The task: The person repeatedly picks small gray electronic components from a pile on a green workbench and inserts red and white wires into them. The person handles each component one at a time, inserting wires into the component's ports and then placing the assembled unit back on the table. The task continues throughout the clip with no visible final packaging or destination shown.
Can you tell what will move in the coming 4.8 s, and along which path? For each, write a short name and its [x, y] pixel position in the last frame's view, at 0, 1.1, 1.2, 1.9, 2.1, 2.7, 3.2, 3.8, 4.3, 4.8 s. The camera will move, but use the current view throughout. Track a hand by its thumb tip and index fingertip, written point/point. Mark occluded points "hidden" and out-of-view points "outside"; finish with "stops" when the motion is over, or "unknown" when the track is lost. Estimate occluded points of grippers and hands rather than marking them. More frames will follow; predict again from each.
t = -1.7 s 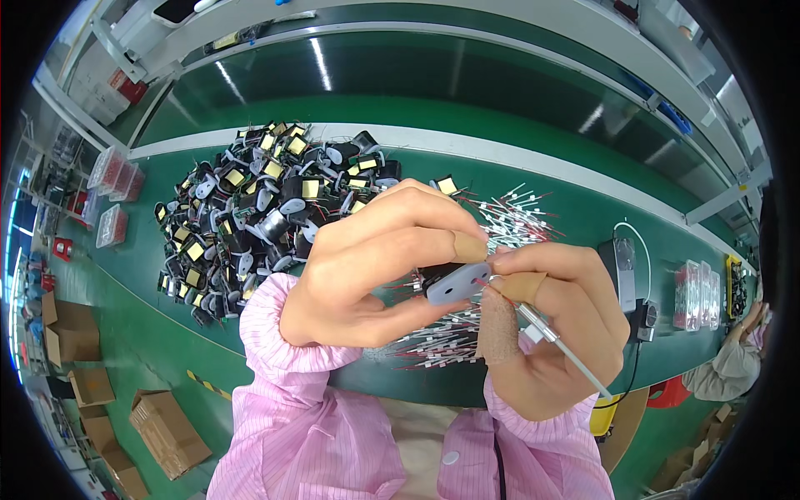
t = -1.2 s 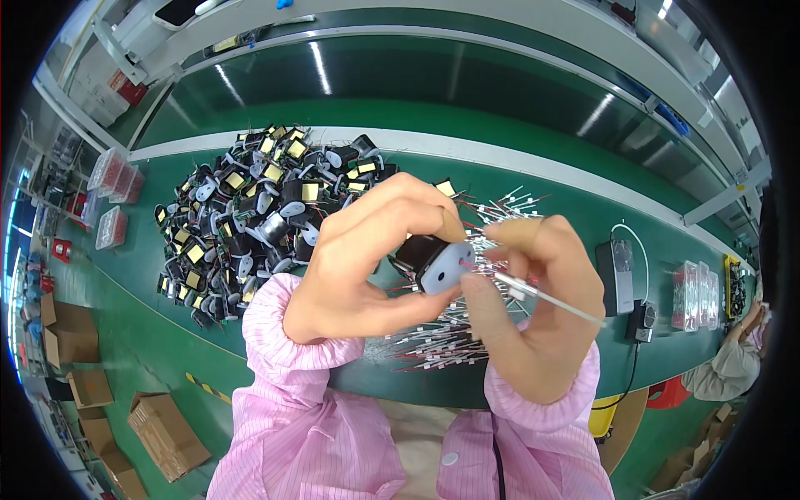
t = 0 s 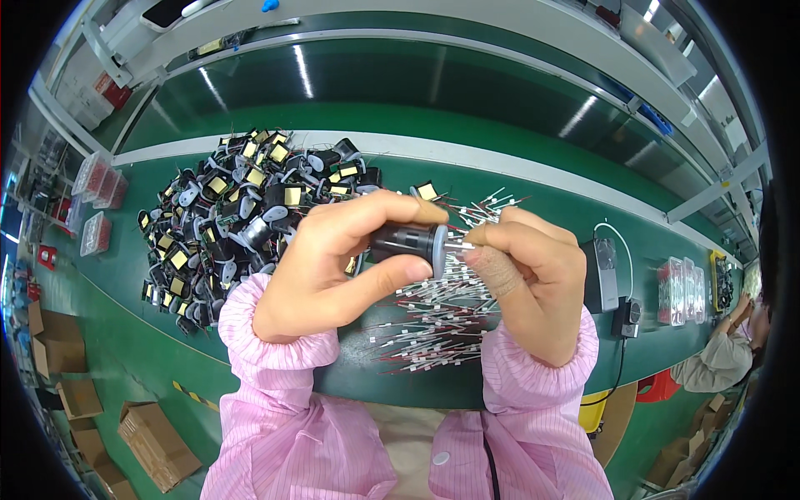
black component with gray cap: [410, 247] [451, 164] [457, 136] stops
red and white wire: [461, 247] [506, 170] [506, 170] hidden hidden hidden hidden hidden hidden hidden
black component with gray cap: hidden hidden hidden hidden hidden [301, 165] [373, 170] [407, 244] [409, 254] [377, 232]
red and white wire: hidden hidden hidden [432, 267] [425, 261] [436, 238] [453, 243] [473, 260] [459, 257] [506, 225]
left hand: [423, 274]/[436, 216] [280, 212]/[288, 175] [273, 214]/[284, 181] [306, 204]/[299, 159] [310, 209]/[323, 174] [306, 206]/[315, 184] [339, 131]/[390, 147] [451, 268]/[445, 259] [433, 262]/[433, 254] [412, 250]/[413, 246]
right hand: [462, 256]/[469, 247] [498, 184]/[502, 180] [494, 190]/[501, 181] [438, 265]/[442, 263] [434, 265]/[438, 263] [459, 247]/[451, 233] [470, 244]/[467, 235] [482, 263]/[484, 248] [471, 260]/[476, 253] [499, 269]/[504, 228]

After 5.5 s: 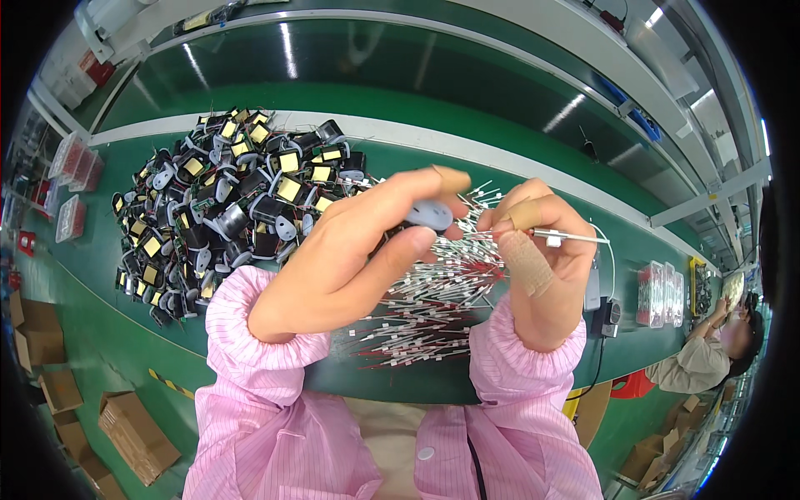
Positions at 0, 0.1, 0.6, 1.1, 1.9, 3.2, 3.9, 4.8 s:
black component with gray cap: [425, 216] [441, 210] [503, 243] [523, 247] [531, 250] [488, 234] hidden [478, 133]
red and white wire: [548, 235] [555, 228] [583, 264] [584, 288] [581, 296] [537, 251] hidden [496, 149]
left hand: [417, 242]/[452, 181] [418, 235]/[445, 164] [450, 264]/[466, 221] [446, 264]/[474, 226] [450, 268]/[467, 234] [431, 264]/[458, 208] [403, 314]/[424, 246] [282, 155]/[267, 153]
right hand: [484, 238]/[492, 230] [489, 231]/[497, 222] [506, 256]/[518, 246] [491, 270]/[510, 260] [486, 272]/[501, 267] [501, 267]/[512, 233] [457, 287]/[456, 275] [497, 156]/[487, 159]

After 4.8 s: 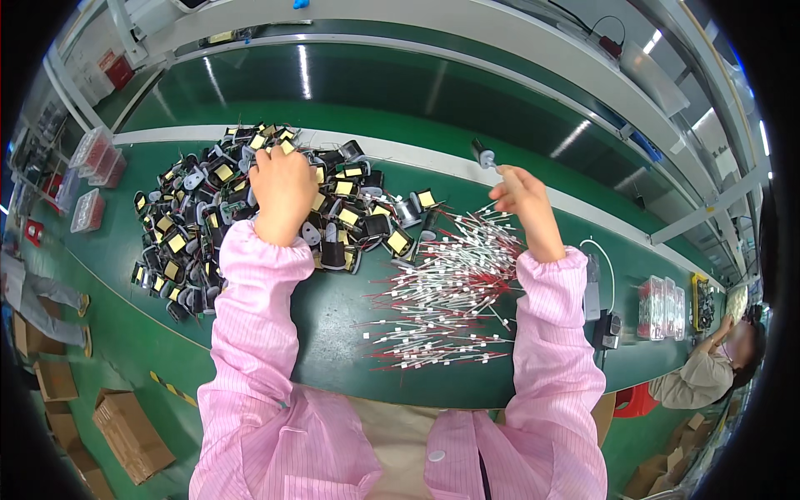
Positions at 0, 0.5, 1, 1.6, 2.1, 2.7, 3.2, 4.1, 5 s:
black component with gray cap: [482, 154] [497, 117] stops
red and white wire: [498, 167] [513, 119] [513, 119] [513, 119] [513, 119] [513, 119] hidden hidden hidden
black component with gray cap: hidden [328, 189] [341, 227] [381, 269] [395, 282] [405, 283] [390, 273] [398, 276] [423, 300]
red and white wire: hidden hidden [461, 281] [456, 301] [450, 311] [448, 315] [473, 281] [489, 300] [503, 327]
left hand: [306, 171]/[292, 167] [333, 178]/[326, 172] [347, 232]/[350, 207] [426, 315]/[412, 300] [422, 319]/[419, 315] [420, 321]/[425, 320] [407, 308]/[406, 312] [420, 316]/[419, 308] [418, 306]/[418, 231]
right hand: [500, 177]/[491, 180] [437, 291]/[436, 289] [470, 285]/[470, 274] [471, 318]/[475, 289] [443, 321]/[449, 307] [441, 322]/[443, 312] [466, 302]/[471, 271] [442, 316]/[445, 304] [454, 307]/[465, 300]

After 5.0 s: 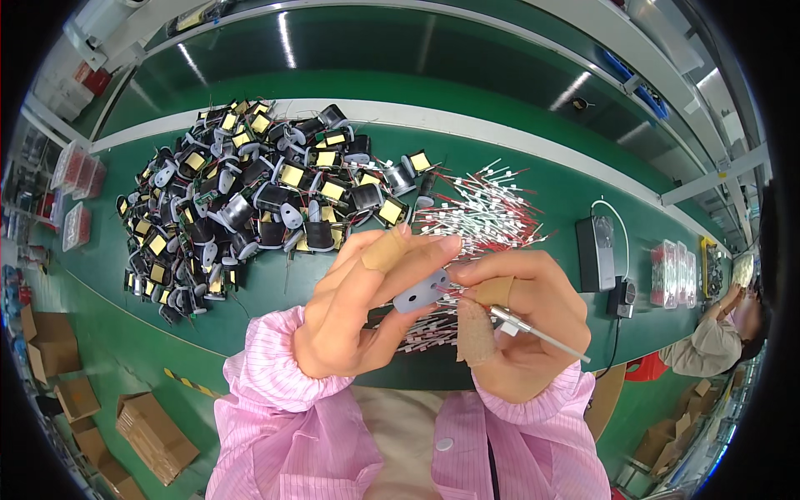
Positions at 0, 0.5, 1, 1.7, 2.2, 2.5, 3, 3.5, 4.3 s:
black component with gray cap: [419, 294] [413, 297] [412, 303] [414, 300] [416, 298] [413, 267] [426, 270] [438, 267] [444, 260]
red and white wire: [518, 324] [507, 337] [493, 343] [490, 342] [479, 341] [457, 310] [423, 271] [446, 276] [446, 269]
left hand: [416, 295]/[404, 213] [420, 294]/[406, 220] [415, 297]/[408, 225] [412, 298]/[399, 217] [408, 295]/[399, 220] [412, 289]/[429, 228] [408, 281]/[420, 240] [426, 292]/[446, 248] [441, 278]/[445, 241]
right hand: [457, 299]/[470, 293] [451, 305]/[468, 298] [445, 313]/[463, 303] [445, 311]/[461, 297] [441, 304]/[456, 290] [440, 304]/[455, 272] [443, 276]/[444, 260] [460, 279]/[462, 274] [460, 264]/[463, 264]

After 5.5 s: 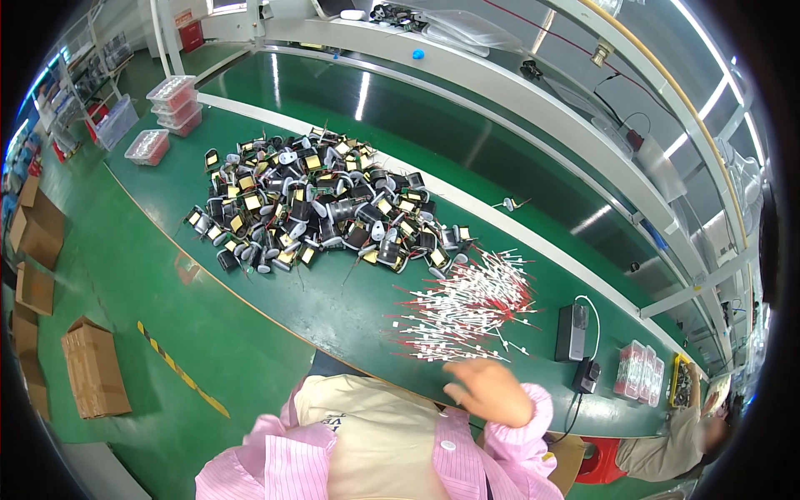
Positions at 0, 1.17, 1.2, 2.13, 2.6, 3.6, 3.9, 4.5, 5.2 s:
black component with gray cap: hidden hidden hidden hidden [293, 238] [403, 314] [414, 320] [415, 339] [381, 327]
red and white wire: hidden hidden hidden hidden hidden [435, 306] [445, 320] [448, 343] [408, 324]
left hand: [306, 403]/[305, 405] [317, 388]/[316, 390] [318, 392]/[317, 393] [286, 329]/[286, 321] [305, 257]/[312, 239] [382, 325]/[391, 304] [405, 329]/[407, 311] [424, 346]/[420, 313] [397, 328]/[400, 327]
right hand: [451, 389]/[450, 370] [408, 402]/[414, 397] [408, 401]/[414, 396] [449, 356]/[442, 344] [446, 321]/[438, 309] [424, 319]/[420, 298] [425, 321]/[421, 307] [423, 330]/[423, 316] [425, 331]/[417, 321]

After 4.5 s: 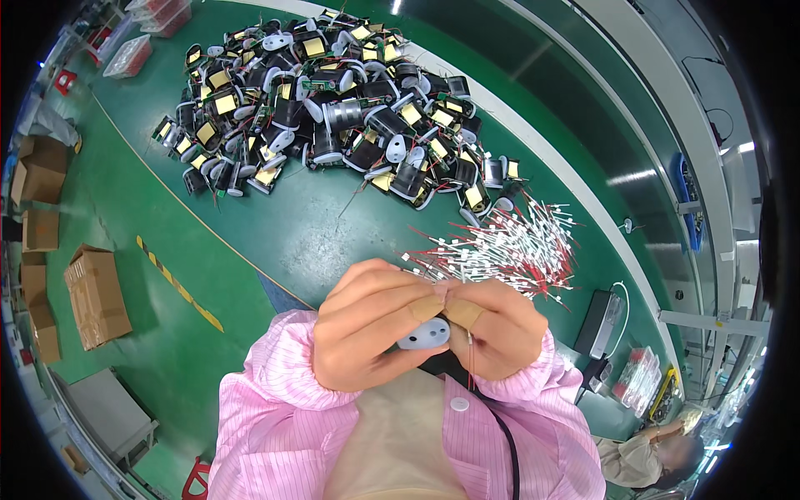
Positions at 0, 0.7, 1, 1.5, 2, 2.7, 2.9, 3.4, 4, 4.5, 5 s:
black component with gray cap: [424, 334] [379, 305] [374, 310] [364, 300] [378, 293] [398, 304] [399, 308] [397, 311] [393, 311] stops
red and white wire: [470, 350] [419, 303] [419, 301] [443, 286] [465, 292] [494, 280] [492, 294] [481, 311] [461, 320] stops
left hand: [435, 338]/[439, 301] [401, 312]/[406, 305] [406, 305]/[409, 301] [386, 298]/[394, 294] [403, 307]/[413, 300] [422, 318]/[405, 270] [421, 318]/[407, 273] [417, 322]/[406, 277] [410, 320]/[402, 277] stops
right hand: [438, 317]/[443, 305] [441, 311]/[433, 301] [437, 311]/[433, 299] [461, 289]/[460, 273] [421, 317]/[423, 295] [443, 294]/[451, 291] [439, 308]/[446, 300] [431, 314]/[438, 302] [424, 315]/[431, 300] stops

